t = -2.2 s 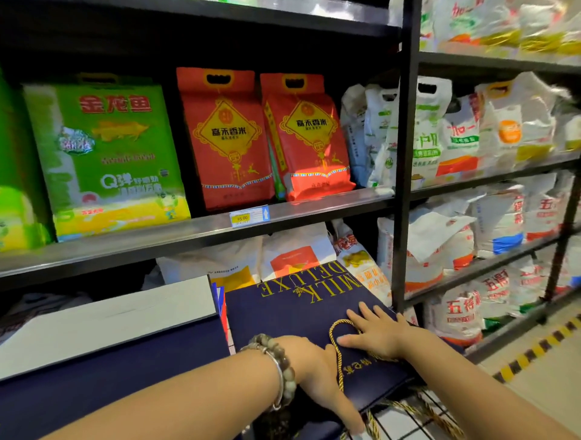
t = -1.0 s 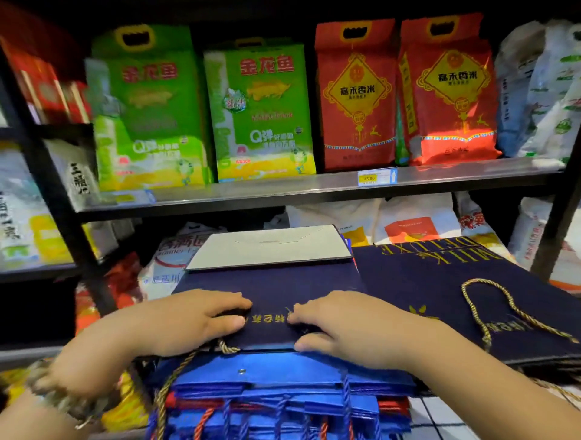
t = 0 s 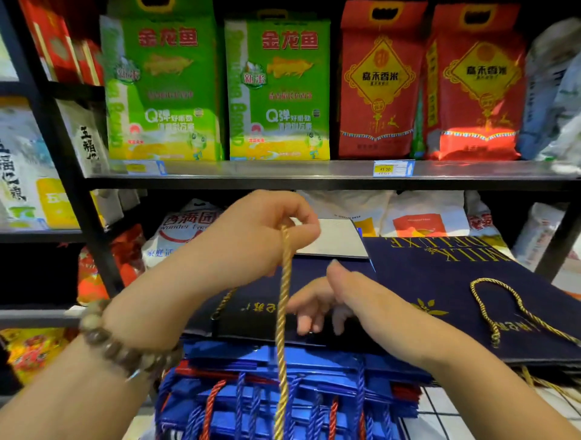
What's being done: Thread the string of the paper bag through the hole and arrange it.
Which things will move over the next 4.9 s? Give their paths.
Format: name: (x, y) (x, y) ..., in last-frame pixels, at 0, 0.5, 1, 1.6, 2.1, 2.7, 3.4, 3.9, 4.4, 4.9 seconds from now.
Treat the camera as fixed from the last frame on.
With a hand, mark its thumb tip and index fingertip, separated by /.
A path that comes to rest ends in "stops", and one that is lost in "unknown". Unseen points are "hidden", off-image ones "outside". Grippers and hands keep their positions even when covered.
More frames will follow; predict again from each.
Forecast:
navy paper bag with gold rope handles: (290, 277) (295, 276) (278, 273) (269, 277) (273, 279) (273, 273) (276, 270) (275, 273) (282, 268) (284, 266)
left hand: (324, 226)/(316, 237) (312, 228)/(297, 214) (324, 299)/(314, 313) (308, 307)/(306, 285) (305, 341)/(281, 326) (281, 313)/(283, 308) (306, 323)/(293, 331) (309, 303)/(294, 330) (295, 277)/(299, 264) (250, 281)/(237, 329)
right hand: (288, 280)/(273, 330) (333, 234)/(334, 265) (322, 240)/(313, 268) (308, 307)/(305, 314) (302, 320)/(303, 328) (293, 304)/(298, 313) (306, 298)/(294, 301) (324, 320)/(331, 319) (313, 325)/(327, 331) (344, 302)/(335, 307)

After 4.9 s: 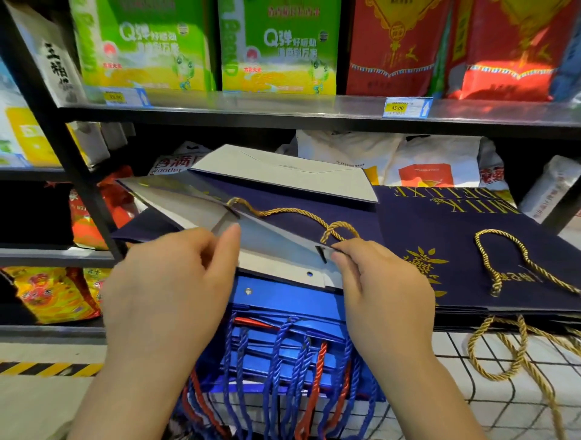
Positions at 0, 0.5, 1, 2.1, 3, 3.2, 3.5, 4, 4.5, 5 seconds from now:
navy paper bag with gold rope handles: (277, 207) (252, 136) (278, 10) (284, 204) (279, 211) (278, 210) (281, 210) (273, 212) (270, 206) (274, 201)
left hand: (234, 216)/(221, 268) (331, 203)/(304, 193) (238, 118)/(257, 44) (219, 214)/(207, 227) (307, 127)/(314, 157) (301, 131)/(310, 158) (284, 179)/(258, 202) (246, 293)/(256, 251) (254, 265)/(245, 265) (240, 244)/(211, 267)
right hand: (340, 244)/(330, 250) (324, 233)/(299, 220) (357, 219)/(335, 176) (352, 181)/(346, 182) (261, 244)/(264, 249) (260, 242)/(257, 246) (274, 256)/(267, 243) (274, 250)/(261, 249) (262, 250)/(242, 251) (276, 245)/(232, 221)

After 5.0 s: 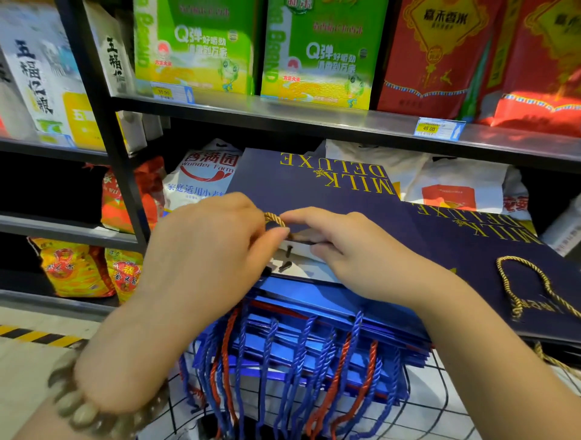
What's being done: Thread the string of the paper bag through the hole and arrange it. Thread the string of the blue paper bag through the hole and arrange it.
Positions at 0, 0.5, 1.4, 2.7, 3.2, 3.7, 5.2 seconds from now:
navy paper bag with gold rope handles: (316, 204) (319, 207) (341, 208) (521, 231) (500, 265) (491, 263) (487, 255)
left hand: (284, 239)/(253, 258) (287, 248)/(280, 260) (275, 215)/(282, 200) (441, 209)/(428, 198) (440, 244)/(430, 230) (502, 309)/(476, 264) (320, 253)/(328, 225)
right hand: (311, 245)/(273, 218) (314, 245)/(284, 222) (304, 268)/(293, 266) outside (556, 285)/outside (483, 277)/(495, 257) (329, 288)/(303, 270)

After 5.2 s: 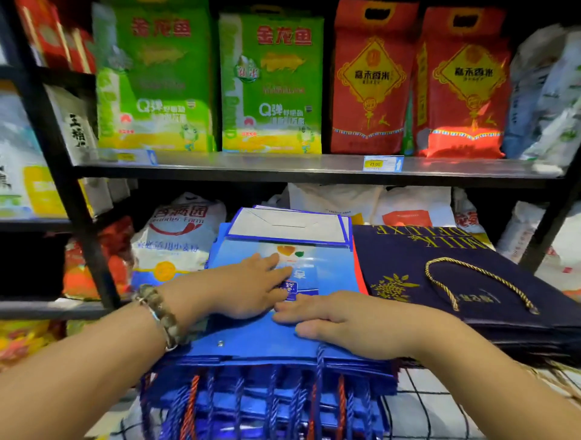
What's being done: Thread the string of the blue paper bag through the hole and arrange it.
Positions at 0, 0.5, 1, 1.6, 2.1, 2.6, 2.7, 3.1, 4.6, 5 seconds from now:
blue paper bag with blue rope handles: (281, 286) (275, 283) (282, 279) (277, 282) (278, 280) (270, 279) (272, 282) (269, 285) (268, 281) (272, 281)
left hand: (288, 291)/(294, 263) (310, 301)/(299, 318) (323, 325)/(313, 336) (307, 226)/(317, 231) (275, 314)/(255, 324) (236, 319)/(253, 261) (237, 315)/(247, 242) (249, 326)/(253, 250) (201, 306)/(201, 319) (226, 329)/(220, 339)
right hand: (294, 325)/(269, 311) (306, 370)/(295, 352) (326, 325)/(320, 311) (271, 350)/(287, 335) (279, 223)/(277, 244) (233, 282)/(237, 262) (229, 294)/(210, 280) (221, 316)/(226, 312) (242, 317)/(222, 314) (246, 319)/(248, 321)

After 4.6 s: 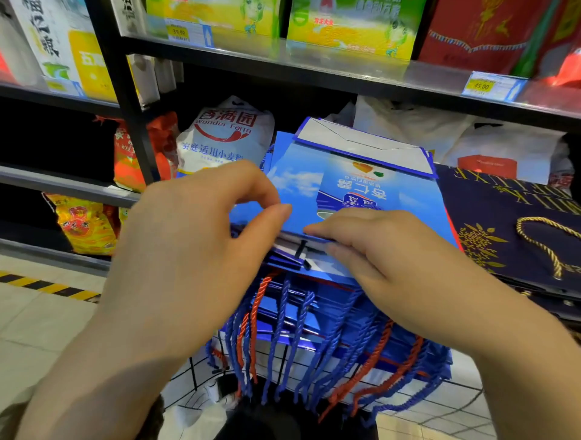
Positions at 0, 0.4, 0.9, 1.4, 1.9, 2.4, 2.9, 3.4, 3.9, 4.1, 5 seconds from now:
blue paper bag with blue rope handles: (350, 201) (353, 202) (364, 197) (372, 197) (366, 192) (375, 59) (401, 130) (371, 163) (377, 168) (380, 157) (373, 169)
left hand: (297, 210)/(285, 226) (306, 244)/(291, 253) (309, 247)/(292, 277) (340, 220)/(314, 228) (306, 173)/(294, 167) (452, 138)/(423, 111) (431, 212)/(434, 151) (384, 244)/(367, 221) (311, 123)/(297, 149) (368, 72)/(357, 105) (363, 246)/(344, 214)
right hand: (324, 234)/(294, 227) (333, 238)/(328, 240) (340, 243)/(348, 271) (336, 253)/(345, 274) (342, 246)/(332, 250) (408, 92)/(376, 88) (449, 166)/(473, 178) (363, 237)/(358, 220) (451, 165)/(453, 177) (399, 152)/(387, 182) (367, 221)/(371, 215)

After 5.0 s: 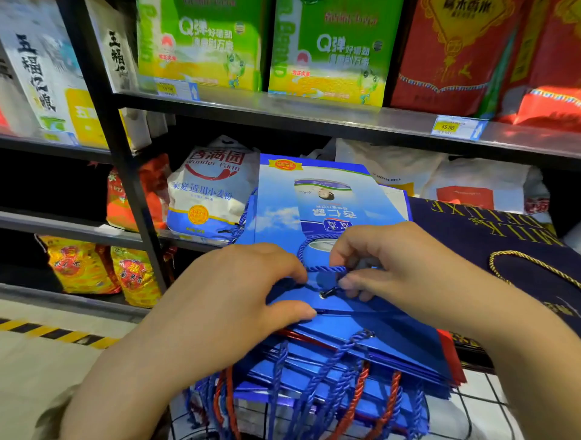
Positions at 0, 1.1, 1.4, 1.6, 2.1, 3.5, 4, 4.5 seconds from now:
blue paper bag with blue rope handles: (334, 231) (339, 234) (347, 236) (358, 236) (360, 230) (519, 224) (532, 272) (512, 272)
left hand: (320, 316)/(313, 271) (300, 291)/(296, 293) (314, 289)/(302, 301) (322, 255)/(308, 277) (341, 262)/(327, 242) (464, 232)/(457, 209) (494, 262)/(476, 256) (497, 306)/(465, 264)
right hand: (334, 277)/(333, 277) (337, 272)/(310, 250) (340, 275)/(318, 262) (344, 282)/(326, 273) (339, 286)/(326, 280) (575, 245)/outside outside (502, 291)/(516, 266)

